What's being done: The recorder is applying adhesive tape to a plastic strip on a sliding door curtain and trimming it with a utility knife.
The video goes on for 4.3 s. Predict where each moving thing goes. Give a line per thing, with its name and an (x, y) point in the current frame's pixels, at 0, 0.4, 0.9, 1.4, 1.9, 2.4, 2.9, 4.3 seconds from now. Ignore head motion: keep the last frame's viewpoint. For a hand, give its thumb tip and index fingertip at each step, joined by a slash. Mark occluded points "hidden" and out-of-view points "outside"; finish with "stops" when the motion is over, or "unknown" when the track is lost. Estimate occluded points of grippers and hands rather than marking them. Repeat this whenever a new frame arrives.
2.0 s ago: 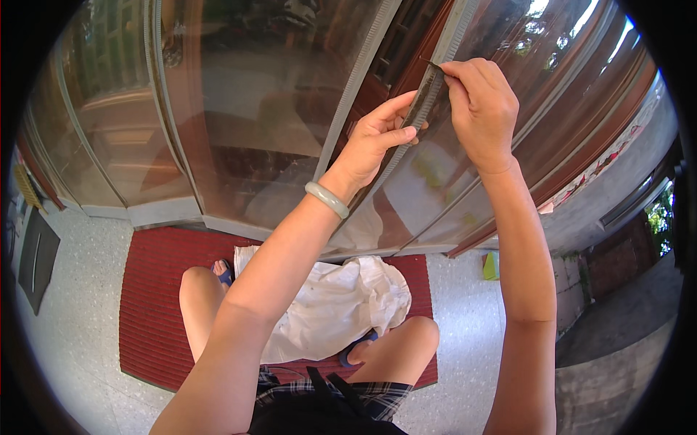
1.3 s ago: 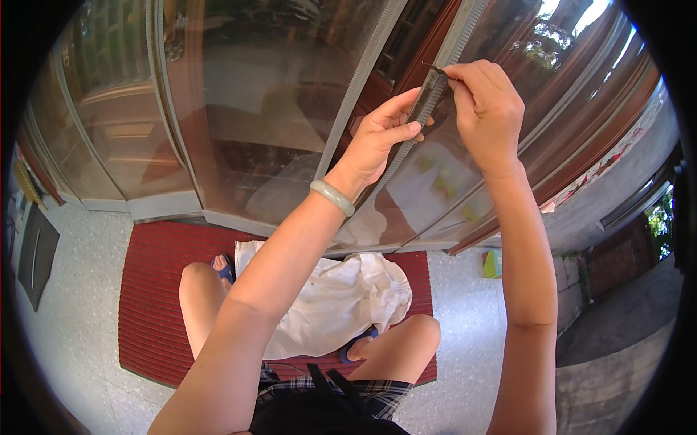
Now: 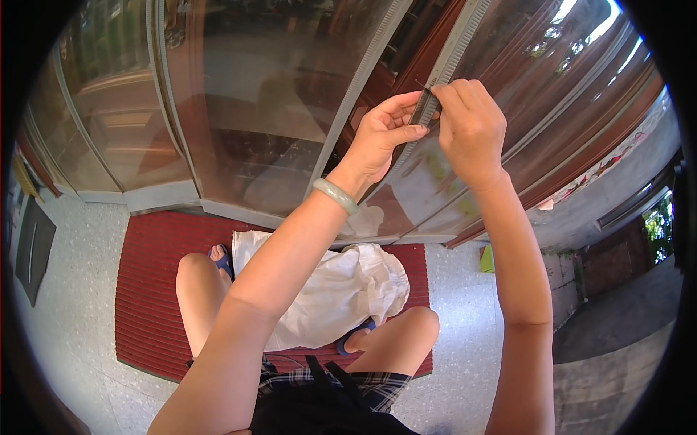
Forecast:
small metal utility knife blade: (428, 90) (437, 85) (425, 107) (431, 103) (428, 96) (445, 78) (435, 96) (390, 210)
clear plastic curtain panel with gray edge strip: (438, 159) (444, 159) (436, 165) (439, 167) (439, 167) (448, 164) (443, 162) (406, 176)
left hand: (425, 131)/(424, 96) (428, 134)/(428, 98) (424, 130)/(424, 99) (425, 130)/(427, 102) (426, 134)/(426, 104) (431, 136)/(431, 104) (429, 135)/(428, 104) (404, 140)/(393, 131)
right hand: (451, 106)/(442, 91) (460, 102)/(454, 89) (446, 120)/(441, 110) (450, 121)/(449, 115) (449, 117)/(447, 108) (466, 98)/(460, 85) (456, 110)/(452, 103) (402, 221)/(400, 214)

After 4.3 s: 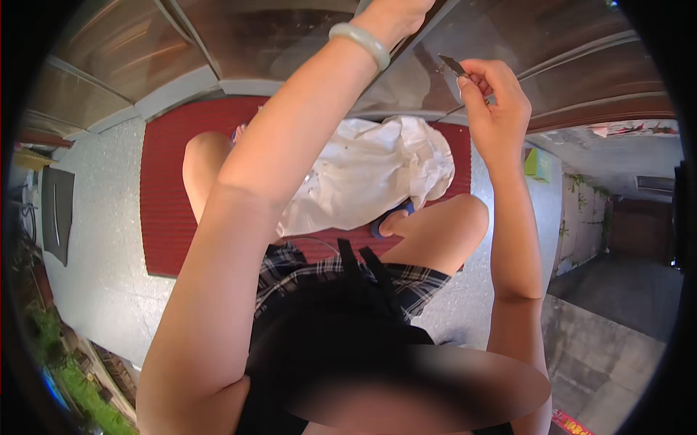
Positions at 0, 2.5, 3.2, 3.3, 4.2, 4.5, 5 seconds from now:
small metal utility knife blade: (454, 66) (336, 161) outside outside outside outside outside
clear plastic curtain panel with gray edge strip: (474, 33) (448, 15) (498, 36) (500, 37) (489, 67) (503, 59) (501, 57)
left hand: outside outside (470, 6)/outside (474, 13)/outside (483, 30)/outside (488, 27)/outside (483, 23)/outside
right hand: (469, 82)/(468, 73) (335, 166)/(337, 166) (540, 5)/(546, 1) outside (512, 14)/outside (537, 8)/outside outside

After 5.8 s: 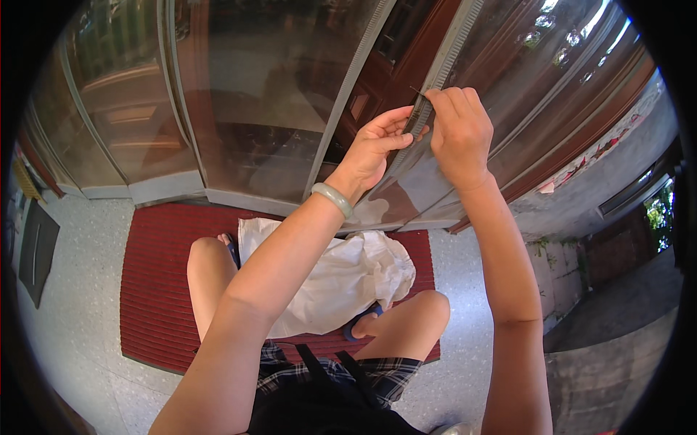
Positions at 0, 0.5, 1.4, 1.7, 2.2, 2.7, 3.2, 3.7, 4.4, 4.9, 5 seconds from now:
small metal utility knife blade: (420, 92) (432, 78) (417, 103) (419, 90) (426, 104) (412, 97) (396, 125) (410, 102) (419, 98) (401, 126) (398, 134)
clear plastic curtain panel with gray edge strip: (425, 163) (433, 163) (421, 163) (424, 162) (424, 168) (419, 167) (403, 176) (415, 175) (419, 173) (409, 176) (406, 175)
left hand: (411, 138)/(415, 110) (414, 139)/(416, 111) (409, 134)/(412, 106) (411, 133)/(413, 106) (408, 154)/(413, 128) (404, 146)/(405, 124) (400, 147)/(399, 126) (401, 148)/(404, 124) (402, 147)/(406, 124) (399, 149)/(399, 126) (399, 146)/(400, 124)
right hand: (437, 115)/(433, 98) (450, 96)/(445, 81) (432, 120)/(428, 108) (435, 109)/(430, 96) (441, 115)/(436, 105) (430, 114)/(422, 97) (409, 142)/(405, 126) (425, 119)/(420, 104) (436, 113)/(430, 98) (415, 143)/(411, 127) (413, 145)/(407, 130)

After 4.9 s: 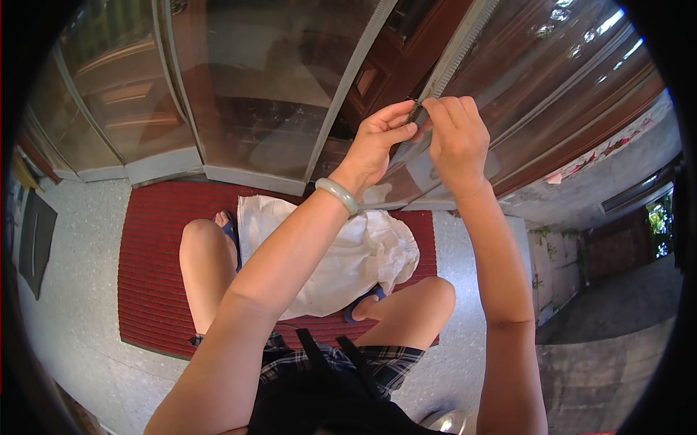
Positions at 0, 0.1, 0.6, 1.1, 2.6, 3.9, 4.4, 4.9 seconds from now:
small metal utility knife blade: (418, 102) (415, 111) (425, 102) (440, 80) (415, 111) (441, 129) (467, 91) (477, 69)
clear plastic curtain panel with gray edge strip: (423, 157) (420, 156) (425, 158) (434, 155) (418, 161) (437, 154) (464, 133) (481, 130)
left hand: (414, 127)/(414, 103) (414, 124)/(416, 100) (415, 125)/(418, 104) (416, 125)/(421, 103) (415, 122)/(417, 106) (425, 132)/(424, 106) (430, 142)/(430, 122) (434, 146)/(436, 129)
right hand: (433, 122)/(430, 104) (431, 124)/(425, 107) (440, 122)/(437, 105) (457, 102)/(452, 83) (428, 130)/(425, 111) (457, 139)/(452, 130) (482, 107)/(478, 93) (506, 92)/(488, 66)

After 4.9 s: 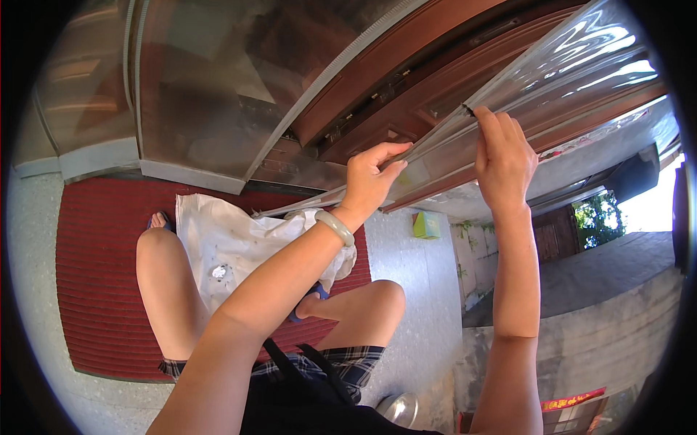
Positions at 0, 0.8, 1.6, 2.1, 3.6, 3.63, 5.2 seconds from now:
small metal utility knife blade: (469, 110) (456, 113) (428, 137) (429, 138) (267, 258) (264, 262) (272, 261)
clear plastic curtain panel with gray edge strip: (449, 154) (438, 156) (422, 166) (423, 166) (308, 194) (306, 193) (324, 197)
left hand: (402, 163)/(406, 147) (403, 160)/(405, 143) (404, 160)/(406, 142) (404, 161)/(407, 143) (317, 115)/(321, 103) (300, 130)/(303, 120) (259, 267)/(256, 263)
right hand: (488, 134)/(482, 111) (468, 138)/(466, 116) (440, 161)/(436, 142) (444, 159)/(441, 139) (267, 261)/(267, 260) (266, 265)/(265, 265) (275, 272)/(277, 266)

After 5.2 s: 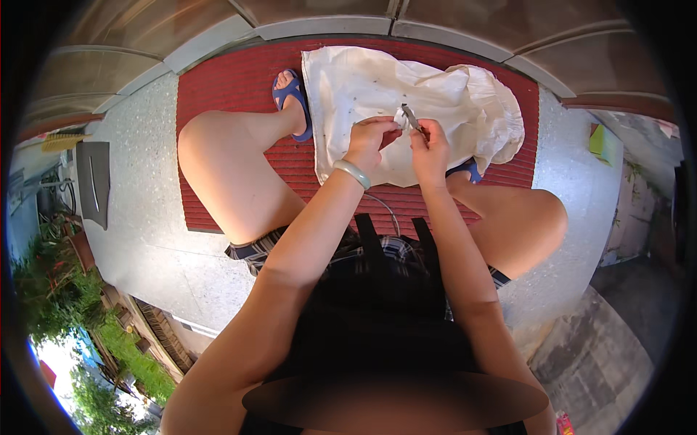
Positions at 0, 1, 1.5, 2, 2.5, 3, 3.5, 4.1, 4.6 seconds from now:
small metal utility knife blade: (412, 119) (410, 129) (403, 132) (410, 136) (418, 141) (417, 137) (412, 144) (434, 144) (478, 111)
left hand: (394, 124)/(393, 119) (404, 130)/(400, 124) (399, 121)/(399, 123) (390, 110)/(389, 114) (396, 127)/(394, 127) (401, 127)/(399, 125) (401, 130)/(390, 131) (380, 118)/(377, 117) (397, 43)/(392, 30)
right hand: (414, 132)/(417, 126) (415, 146)/(418, 138) (408, 145)/(410, 139) (414, 152)/(417, 146) (419, 150)/(419, 148) (418, 147)/(418, 144) (414, 152)/(415, 150) (438, 157)/(438, 154) (489, 126)/(489, 123)

